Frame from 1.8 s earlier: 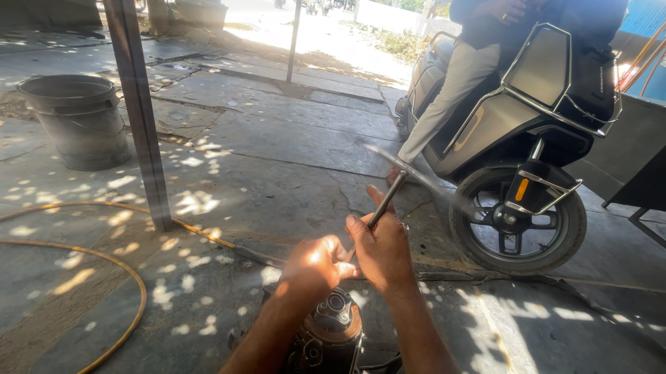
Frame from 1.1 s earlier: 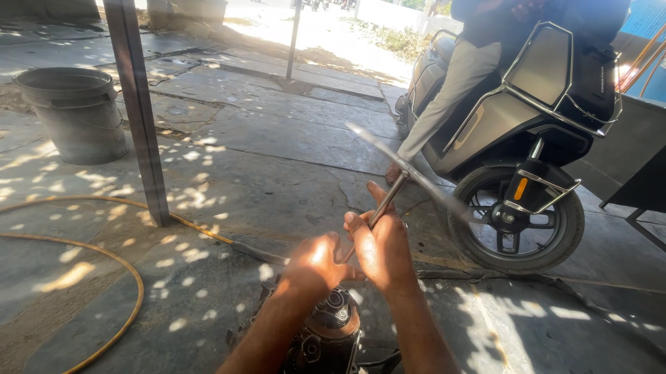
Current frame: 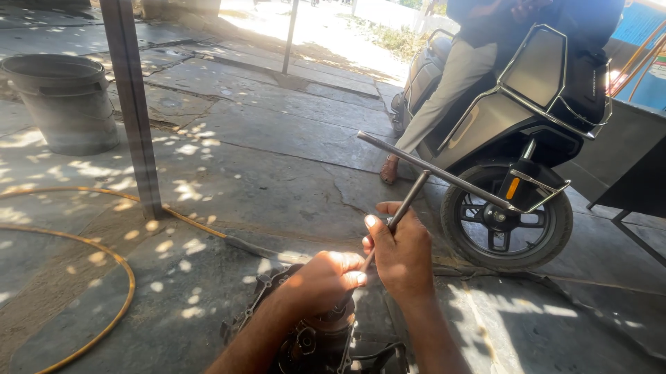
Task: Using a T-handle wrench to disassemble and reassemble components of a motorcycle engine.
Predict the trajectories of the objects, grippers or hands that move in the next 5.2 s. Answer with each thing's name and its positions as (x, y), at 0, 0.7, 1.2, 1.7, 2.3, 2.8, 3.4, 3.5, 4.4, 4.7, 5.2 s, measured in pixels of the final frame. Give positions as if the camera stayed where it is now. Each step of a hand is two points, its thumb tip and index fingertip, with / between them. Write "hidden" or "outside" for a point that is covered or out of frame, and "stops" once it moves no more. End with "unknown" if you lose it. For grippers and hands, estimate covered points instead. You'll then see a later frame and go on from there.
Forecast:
steel T-handle socket wrench: (409, 198) (395, 197) (391, 191) (413, 215) (405, 201) (418, 209) (410, 206) (412, 213) (403, 201) (418, 210) (422, 221)
left hand: (361, 281)/(364, 279) (361, 276)/(357, 276) (367, 276)/(365, 264) (381, 286)/(381, 274) (376, 247)/(382, 228) (387, 265)/(386, 261) (393, 274)/(368, 256) (393, 275)/(373, 256) (388, 280)/(360, 262) (382, 272)/(384, 264) (361, 289)/(350, 279)
right hand: (370, 217)/(377, 210) (405, 213)/(420, 212) (423, 157)/(405, 173) (384, 174)/(381, 190) (462, 159)/(423, 137) (400, 168)/(398, 191) (462, 155)/(412, 154) (461, 147)/(411, 156) (434, 165)/(400, 176) (456, 157)/(402, 182) (400, 233)/(397, 220)

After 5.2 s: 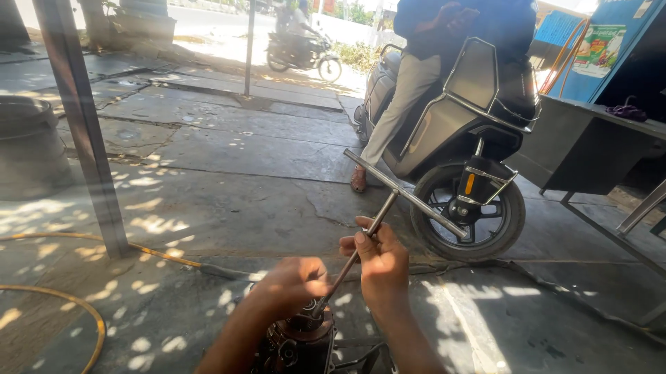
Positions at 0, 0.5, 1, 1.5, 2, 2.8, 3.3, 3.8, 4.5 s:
steel T-handle socket wrench: (379, 218) (372, 215) (367, 214) (368, 214) (364, 215) (366, 214) (366, 214) (358, 206) (354, 209)
left hand: (332, 290)/(321, 282) (309, 325)/(299, 309) (298, 312)/(294, 304) (293, 318)/(294, 310) (305, 307)/(300, 298) (296, 305)/(316, 275) (299, 316)/(312, 279) (331, 295)/(338, 282) (332, 286)/(329, 276)
right hand: (360, 232)/(357, 220) (350, 235)/(346, 224) (346, 237)/(340, 225) (347, 236)/(340, 233) (346, 236)/(339, 233) (345, 236)/(339, 236) (344, 235)/(339, 236) (343, 230)/(336, 219) (319, 235)/(320, 241)

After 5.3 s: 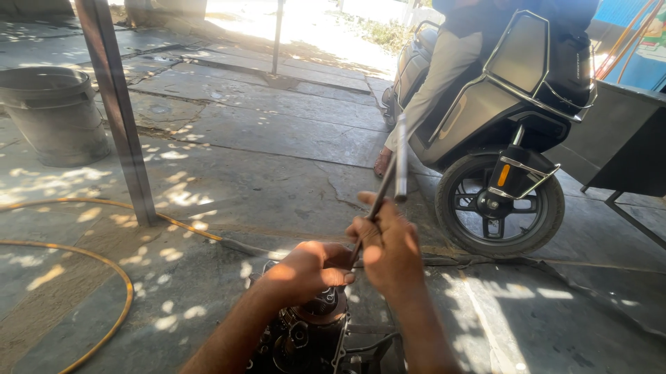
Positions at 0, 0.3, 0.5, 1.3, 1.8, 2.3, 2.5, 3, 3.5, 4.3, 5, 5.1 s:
steel T-handle socket wrench: (382, 192) (388, 181) (386, 185) (380, 193) (371, 194) (378, 194) (374, 193) (386, 184) (372, 187) (369, 195) (371, 183) (369, 183)
left hand: (350, 280)/(354, 261) (349, 265)/(348, 256) (346, 263)/(344, 261) (363, 267)/(350, 250) (349, 256)/(342, 249) (349, 261)/(348, 258) (353, 262)/(347, 248) (345, 269)/(341, 248) (332, 253)/(337, 247) (336, 256)/(342, 241) (340, 258)/(341, 251) (338, 263)/(338, 255)
right hand: (356, 220)/(355, 202) (358, 206)/(361, 197) (355, 209)/(360, 206) (353, 213)/(365, 190) (342, 215)/(360, 186) (343, 214)/(363, 190) (344, 216)/(360, 192) (355, 210)/(359, 189) (343, 208)/(347, 195) (319, 209)/(365, 174) (339, 204)/(339, 195) (337, 206)/(337, 199)

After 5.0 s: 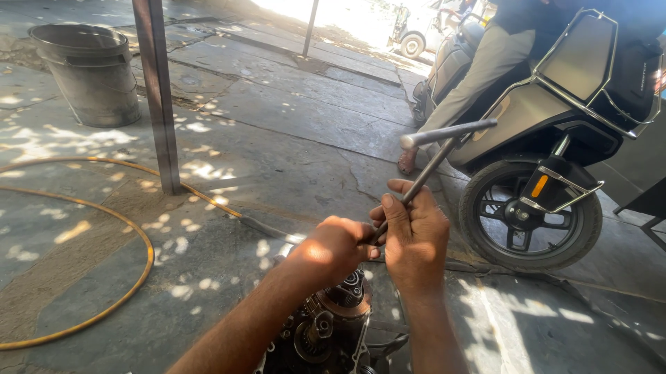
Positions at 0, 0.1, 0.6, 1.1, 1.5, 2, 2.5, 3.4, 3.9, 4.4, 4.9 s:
steel T-handle socket wrench: (424, 178) (420, 177) (414, 177) (422, 189) (413, 189) (441, 177) (439, 196) (444, 191) (440, 192) (443, 193) (449, 202)
left hand: (378, 253)/(377, 245) (374, 257)/(374, 249) (370, 260)/(364, 255) (379, 284)/(365, 235) (362, 272)/(347, 269) (392, 270)/(384, 261) (386, 273)/(386, 264) (397, 286)/(393, 245) (389, 265)/(399, 253) (404, 289)/(384, 231) (402, 283)/(397, 250)
right hand: (388, 196)/(387, 186) (384, 198)/(384, 190) (371, 202)/(379, 201) (369, 213)/(404, 181) (359, 215)/(395, 182) (406, 212)/(402, 203) (404, 217)/(409, 216) (405, 217)/(432, 189) (398, 218)/(430, 186) (398, 220)/(429, 188) (395, 220)/(397, 221)

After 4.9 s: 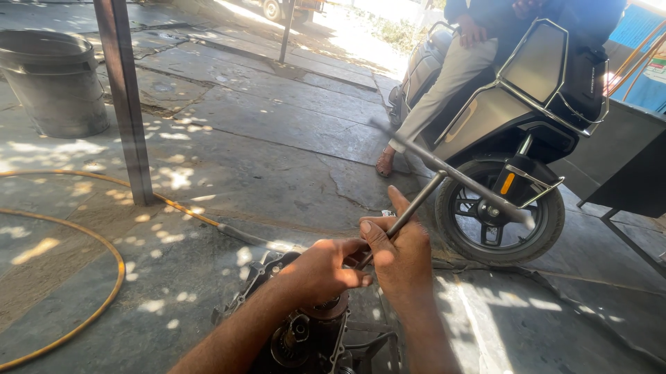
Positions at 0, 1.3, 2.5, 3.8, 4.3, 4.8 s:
steel T-handle socket wrench: (416, 203) (414, 202) (474, 207) (465, 205) (457, 210) (470, 209)
left hand: (374, 284)/(370, 252) (316, 312)/(331, 254) (319, 303)/(336, 251) (315, 298)/(334, 250) (313, 306)/(330, 235) (313, 288)/(308, 288)
right hand: (365, 223)/(368, 224) (372, 225)/(376, 202) (424, 223)/(430, 201) (420, 225)/(423, 205) (404, 222)/(407, 204) (417, 219)/(418, 202)

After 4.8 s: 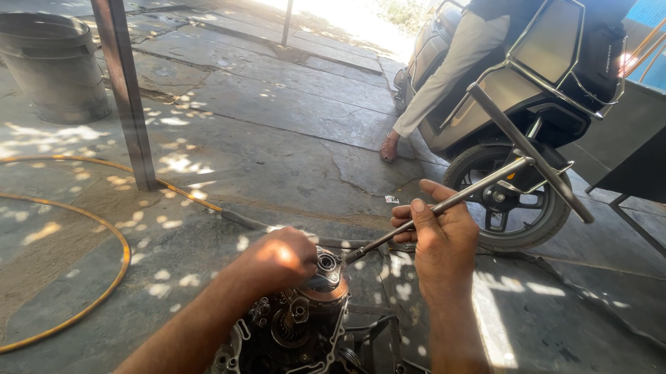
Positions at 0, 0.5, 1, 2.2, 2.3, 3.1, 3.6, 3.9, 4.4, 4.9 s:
steel T-handle socket wrench: (471, 191) (475, 190) (480, 191) stops
left hand: (312, 271)/(308, 271) (315, 271)/(305, 265) (314, 258)/(301, 264) (300, 262)/(298, 268) (298, 262)/(298, 268) (305, 261)/(307, 260) (301, 263)/(299, 265) (309, 241)/(312, 235) (314, 249)/(318, 248) (312, 275)/(347, 234)
right hand: (417, 201)/(419, 185) (419, 203)/(423, 186) (424, 203)/(427, 186) (424, 204)/(427, 186) (423, 205)/(427, 186) (428, 206)/(433, 187) (428, 207)/(432, 188) stops

